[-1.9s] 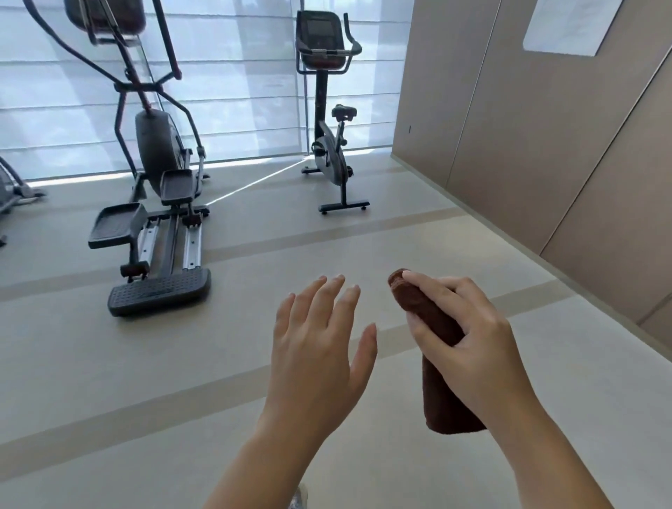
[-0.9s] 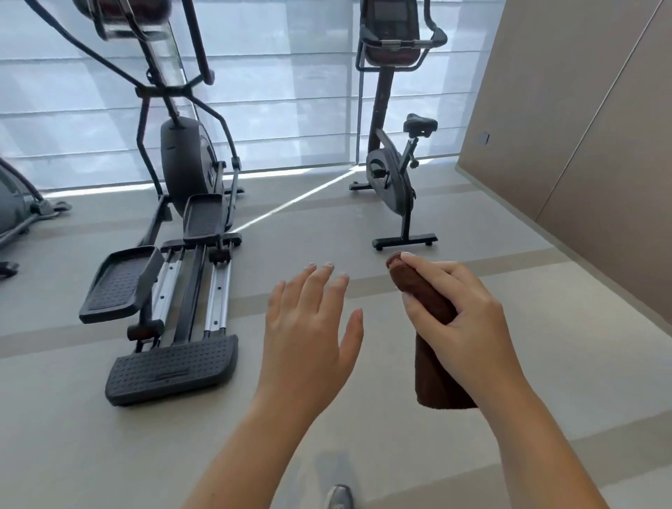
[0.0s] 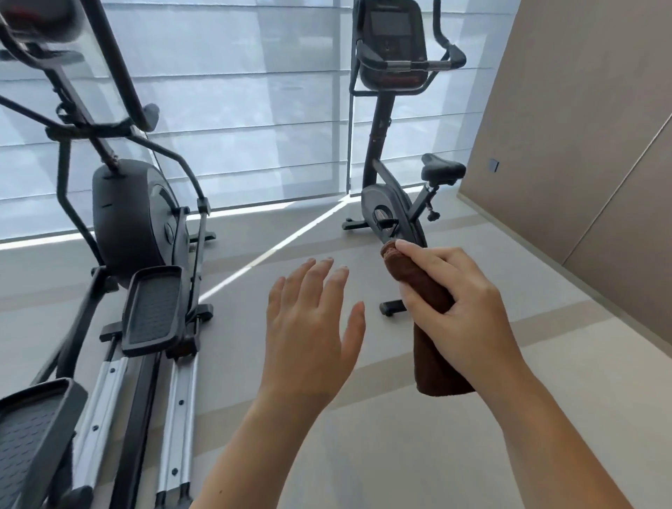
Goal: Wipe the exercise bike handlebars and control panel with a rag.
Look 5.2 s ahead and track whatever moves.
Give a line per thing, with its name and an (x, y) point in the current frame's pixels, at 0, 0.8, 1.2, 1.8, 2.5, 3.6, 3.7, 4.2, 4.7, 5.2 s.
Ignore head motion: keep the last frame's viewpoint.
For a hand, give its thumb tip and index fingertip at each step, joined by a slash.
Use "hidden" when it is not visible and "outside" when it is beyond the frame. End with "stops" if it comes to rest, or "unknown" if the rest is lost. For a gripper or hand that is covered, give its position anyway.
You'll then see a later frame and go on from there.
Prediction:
brown folded rag: (432, 319) (378, 134) (374, 111) (340, 79) (369, 49) (370, 50) (371, 48) (375, 46) stops
left hand: (355, 302)/(339, 274) (352, 134)/(347, 129) (351, 109)/(347, 107) (324, 78)/(322, 76) (351, 54)/(351, 52) (359, 53)/(363, 46) stops
right hand: (401, 287)/(397, 242) (367, 121)/(368, 102) (364, 104)/(364, 88) (334, 73)/(334, 60) (365, 42)/(366, 33) (366, 50)/(364, 44) (366, 46)/(365, 39) (370, 45)/(368, 36) (374, 52)/(369, 45) (369, 49)/(367, 40)

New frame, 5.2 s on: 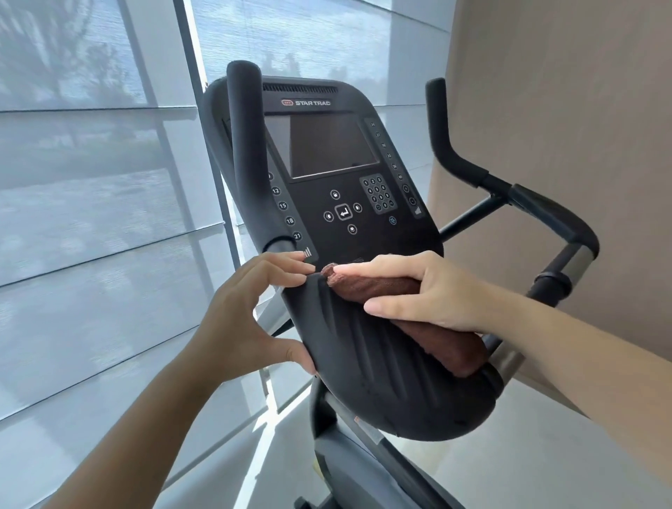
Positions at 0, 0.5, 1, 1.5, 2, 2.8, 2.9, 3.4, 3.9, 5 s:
brown folded rag: (412, 313) (484, 366) (365, 323) (359, 389) (327, 352) (373, 421) (403, 475) (399, 403) (387, 403) (303, 496)
left hand: (327, 358)/(308, 278) (327, 362)/(309, 282) (303, 324)/(309, 271) (304, 319)/(310, 273) (295, 316)/(311, 274) (296, 331)/(309, 278) (290, 338)/(308, 277) (313, 357)/(308, 280) (331, 362)/(320, 279) (306, 327)/(319, 272)
right hand: (360, 304)/(331, 265) (419, 357)/(374, 320) (323, 286)/(310, 238) (344, 339)/(332, 290) (309, 328)/(291, 290) (349, 384)/(321, 334) (376, 425)/(343, 372) (365, 350)/(351, 305) (353, 347)/(357, 306) (335, 430)/(341, 428)

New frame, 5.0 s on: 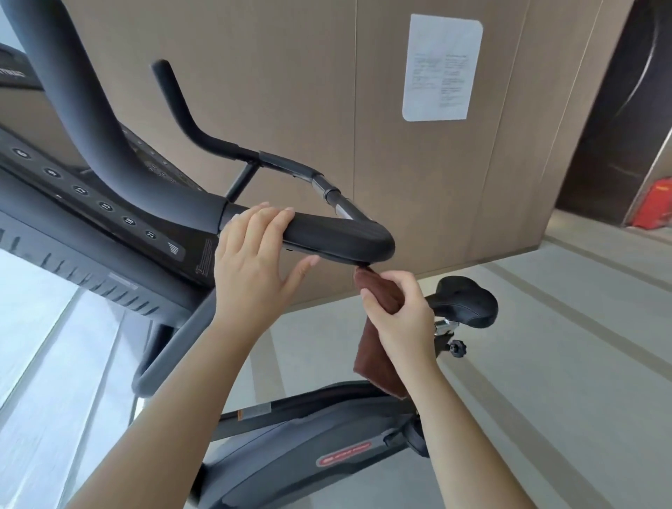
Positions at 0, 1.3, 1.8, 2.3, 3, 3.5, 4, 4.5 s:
brown folded rag: (380, 331) (387, 311) (397, 307) (373, 258) (395, 252) (387, 229) (395, 208) (375, 214)
left hand: (315, 244)/(286, 210) (311, 235)/(285, 210) (308, 237)/(285, 211) (311, 239)/(283, 216) (329, 245)/(294, 224) (362, 253)/(310, 228) (364, 255)/(314, 226) (351, 248)/(312, 221)
right hand: (362, 291)/(374, 276) (382, 275)/(399, 266) (384, 271)/(402, 257) (347, 239)/(344, 216) (369, 240)/(359, 219) (356, 224)/(345, 208) (365, 199)/(356, 181) (340, 211)/(329, 197)

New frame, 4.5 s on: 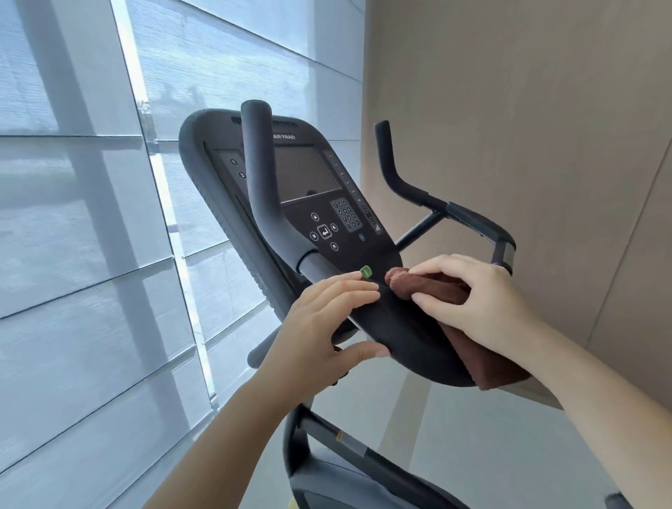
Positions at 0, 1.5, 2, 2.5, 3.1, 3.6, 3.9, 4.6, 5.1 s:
brown folded rag: (460, 320) (314, 169) (337, 240) (372, 253) (321, 245) (259, 220) (248, 172) (243, 164) (239, 173)
left hand: (395, 344)/(376, 295) (295, 255)/(256, 177) (293, 254)/(255, 181) (289, 257)/(259, 187) (262, 231)/(253, 188) (248, 235)/(252, 190) (250, 239)/(253, 209) (251, 220)/(251, 207) (251, 222)/(251, 207)
right hand: (412, 298)/(403, 277) (292, 150)/(288, 128) (296, 235)/(281, 217) (330, 248)/(302, 232) (298, 232)/(272, 206) (248, 212)/(237, 188) (238, 154)/(235, 127) (232, 143)/(233, 123) (231, 156)/(225, 129)

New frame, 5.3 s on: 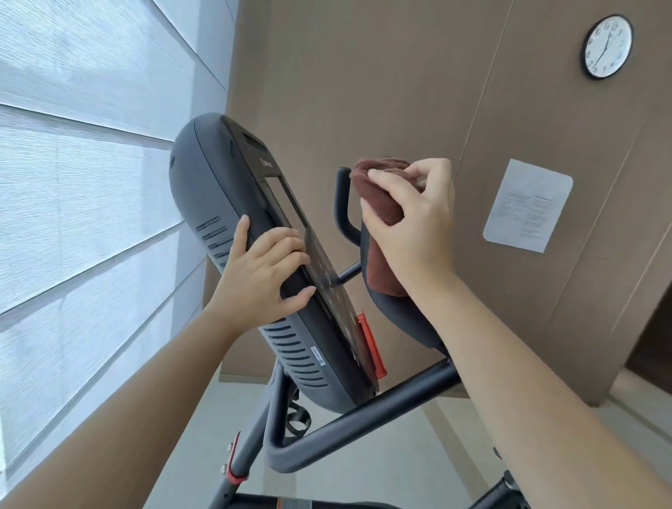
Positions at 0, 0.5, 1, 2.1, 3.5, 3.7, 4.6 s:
brown folded rag: (385, 224) (431, 320) (528, 357) (543, 375) (527, 364) (497, 335) (503, 342)
left hand: (310, 282)/(299, 262) (309, 287)/(298, 263) (326, 298)/(311, 259) (483, 361)/(434, 320) (557, 386)/(527, 366) (549, 369)/(527, 353) (542, 363)/(526, 360)
right hand: (367, 200)/(369, 176) (397, 319)/(381, 296) (482, 337)/(469, 315) (504, 362)/(489, 339) (513, 351)/(501, 335) (488, 326)/(477, 313) (493, 334)/(484, 334)

